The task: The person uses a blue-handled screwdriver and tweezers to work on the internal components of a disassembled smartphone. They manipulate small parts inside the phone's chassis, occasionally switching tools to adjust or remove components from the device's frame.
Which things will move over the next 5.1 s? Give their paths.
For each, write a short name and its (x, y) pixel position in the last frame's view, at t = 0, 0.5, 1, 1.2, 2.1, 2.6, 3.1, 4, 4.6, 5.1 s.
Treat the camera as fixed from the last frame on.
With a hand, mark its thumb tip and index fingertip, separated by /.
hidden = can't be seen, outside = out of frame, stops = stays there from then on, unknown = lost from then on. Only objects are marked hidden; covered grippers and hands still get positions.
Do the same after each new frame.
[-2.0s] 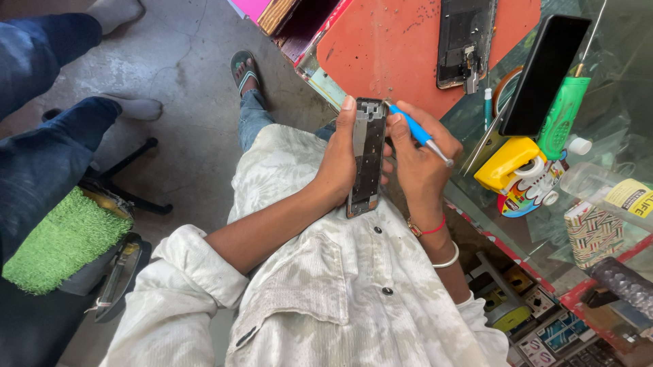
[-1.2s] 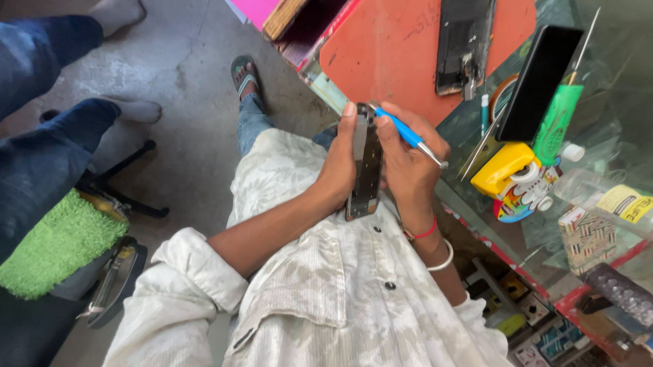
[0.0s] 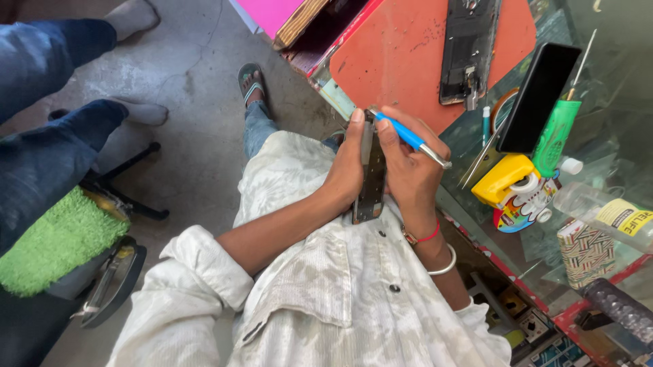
blue-handled screwdriver: (409, 137) (409, 140) (421, 140) (407, 138) (463, 132) (443, 163) (403, 135) (410, 139) (401, 134) (400, 132)
left hand: (350, 117)/(390, 153) (352, 117)/(390, 145) (352, 117)/(387, 154) (353, 114)/(390, 150) (336, 111)/(397, 146) (339, 113)/(391, 143) (344, 110)/(390, 139) (347, 112)/(390, 140) (345, 107)/(390, 137) (344, 106)/(389, 134)
right hand: (386, 128)/(390, 117) (384, 132)/(388, 119) (391, 121)/(396, 111) (386, 127)/(390, 115) (457, 145)/(461, 125) (428, 142)/(435, 140) (375, 127)/(384, 115) (384, 127)/(389, 118) (376, 127)/(379, 116) (373, 122)/(380, 109)

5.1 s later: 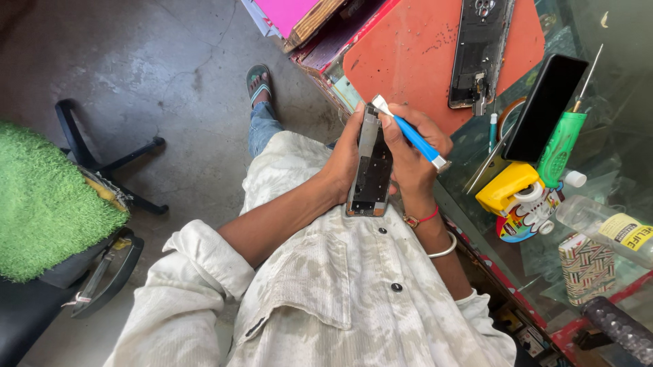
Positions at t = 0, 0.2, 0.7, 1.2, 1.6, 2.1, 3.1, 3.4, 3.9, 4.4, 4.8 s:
blue-handled screwdriver: (411, 134) (405, 137) (417, 138) (425, 140) (432, 143) (420, 147) (425, 149) (448, 152) (513, 166) (506, 171) (506, 171)
metal tweezers: (487, 163) (487, 163) (487, 163) (487, 163) (487, 163) (487, 163) (487, 163) (487, 163) (487, 163) (495, 157) (509, 180)
right hand: (385, 121)/(392, 109) (383, 124)/(386, 115) (385, 127)/(385, 117) (382, 127)/(383, 115) (381, 125)/(382, 114) (386, 127)/(392, 110) (381, 130)/(383, 117) (384, 126)/(389, 112) (453, 166)/(466, 180) (472, 174)/(486, 172) (476, 190)/(488, 176)

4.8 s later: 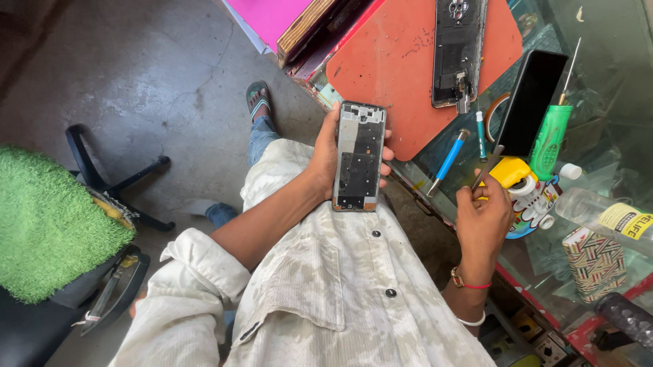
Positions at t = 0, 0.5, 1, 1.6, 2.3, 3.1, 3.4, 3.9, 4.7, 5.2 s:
disassembled smartphone chassis: (359, 157) (382, 188) (376, 189) (376, 190) (372, 181) (378, 180) (376, 180) (384, 167) (423, 251) (402, 257)
metal tweezers: (487, 169) (460, 192) (439, 183) (437, 186) (416, 187) (435, 189) (440, 186) (540, 223) (577, 300) (472, 337)
left hand: (334, 102)/(389, 134) (377, 122)/(428, 178) (369, 123)/(418, 183) (367, 124)/(412, 181) (366, 116)/(409, 153) (370, 115)/(418, 156) (369, 116)/(414, 152) (337, 102)/(432, 125) (391, 157)/(470, 228) (390, 178)/(438, 209)
right hand: (465, 185)/(477, 170) (419, 176)/(442, 163) (406, 165)/(420, 157) (396, 174)/(406, 165) (388, 163)/(398, 157) (393, 161)/(403, 157) (407, 146)/(420, 141) (520, 190)/(527, 175) (558, 251)/(584, 244) (436, 241)/(461, 227)

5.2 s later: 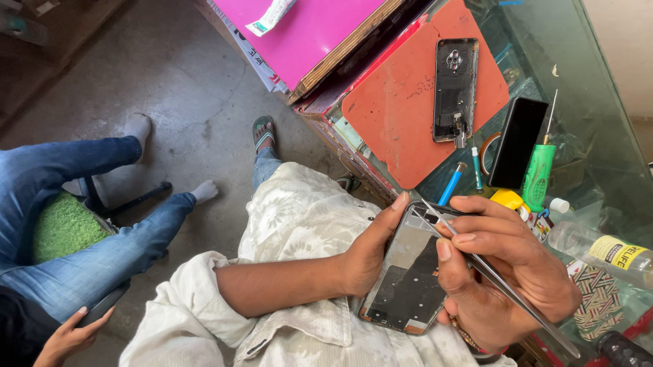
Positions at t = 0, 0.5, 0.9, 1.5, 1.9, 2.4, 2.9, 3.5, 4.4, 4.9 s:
disassembled smartphone chassis: (411, 270) (411, 270) (415, 272) (420, 277) (420, 281) (424, 278) (427, 281) (425, 273) stops
metal tweezers: (497, 282) (491, 279) (499, 287) (506, 293) (494, 304) (505, 294) (539, 309) (537, 290) (546, 258) (548, 261)
left hand: (399, 196)/(443, 226) (400, 198)/(446, 222) (398, 200)/(443, 225) (410, 221)/(463, 250) (411, 223)/(466, 249) (407, 217)/(461, 245) (424, 226)/(475, 265) (419, 215)/(461, 268) (428, 214)/(463, 277) (423, 207)/(459, 285)
right hand: (446, 248)/(468, 232) (444, 245)/(461, 234) (460, 246)/(481, 244) (460, 279)/(484, 258) (438, 285)/(458, 267) (462, 268)/(480, 254) (464, 275)/(485, 260) (480, 252)/(499, 233) (476, 242)/(509, 215) (476, 229)/(506, 222)

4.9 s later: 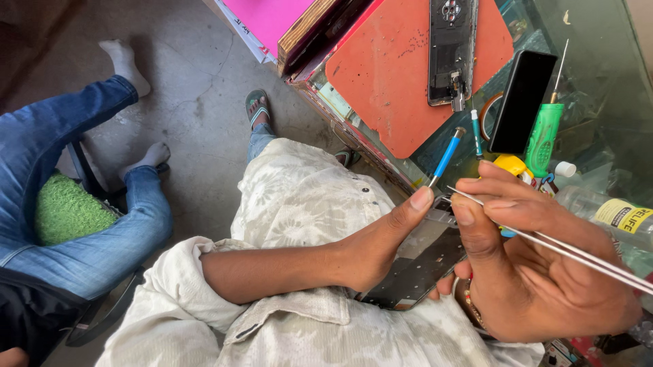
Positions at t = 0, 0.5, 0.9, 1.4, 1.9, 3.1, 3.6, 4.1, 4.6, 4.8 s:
disassembled smartphone chassis: (419, 257) (415, 254) (419, 246) (413, 255) (419, 242) (355, 149) stops
metal tweezers: (551, 243) (544, 222) (550, 232) (457, 218) (552, 232) (393, 119) (395, 119) (402, 108) (403, 107) (399, 111)
left hand: (416, 187)/(455, 267) (406, 185)/(452, 262) (398, 169)/(458, 243) (407, 181)/(457, 237) (392, 159)/(456, 230) (338, 105)/(378, 125) stops
right hand: (473, 209)/(505, 201) (471, 198)/(504, 202) (509, 182)/(516, 172) (399, 223)/(449, 175) (599, 249)/(557, 188) (370, 107)/(378, 97) (368, 107)/(377, 100) (374, 99)/(384, 96) (372, 98)/(383, 96) (368, 101)/(378, 99)

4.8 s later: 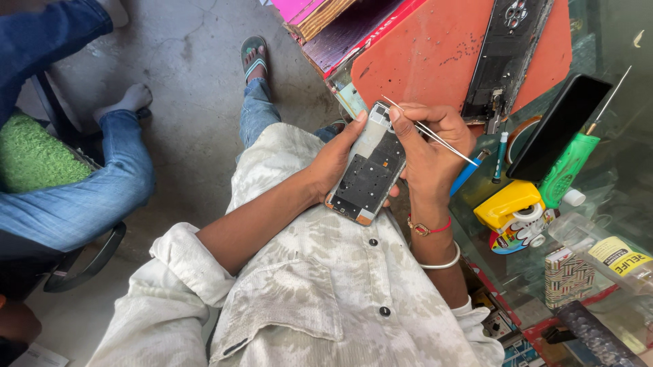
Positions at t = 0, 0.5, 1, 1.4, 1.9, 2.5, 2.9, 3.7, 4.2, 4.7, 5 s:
disassembled smartphone chassis: (368, 164) (368, 163) (368, 162) (372, 160) stops
metal tweezers: (431, 133) (425, 139) (425, 138) (427, 137) (446, 147) (456, 126) (455, 119) (465, 109) (483, 110) (448, 91) (470, 106)
left hand: (360, 110)/(402, 141) (360, 110)/(399, 142) (359, 109)/(398, 139) (362, 108)/(401, 140) (361, 104)/(406, 133) (363, 101)/(398, 140) (362, 101)/(396, 137) (363, 99)/(399, 135) (363, 97)/(400, 133) (369, 100)/(401, 139) (367, 99)/(400, 135)
right hand: (397, 113)/(409, 112) (389, 121)/(403, 119) (397, 114)/(410, 116) (399, 114)/(412, 112) (421, 120)/(432, 121) (410, 108)/(426, 109) (405, 104)/(418, 105) (418, 104)/(433, 104) (427, 103)/(445, 100) (397, 95)/(410, 86) (417, 108)/(430, 101)

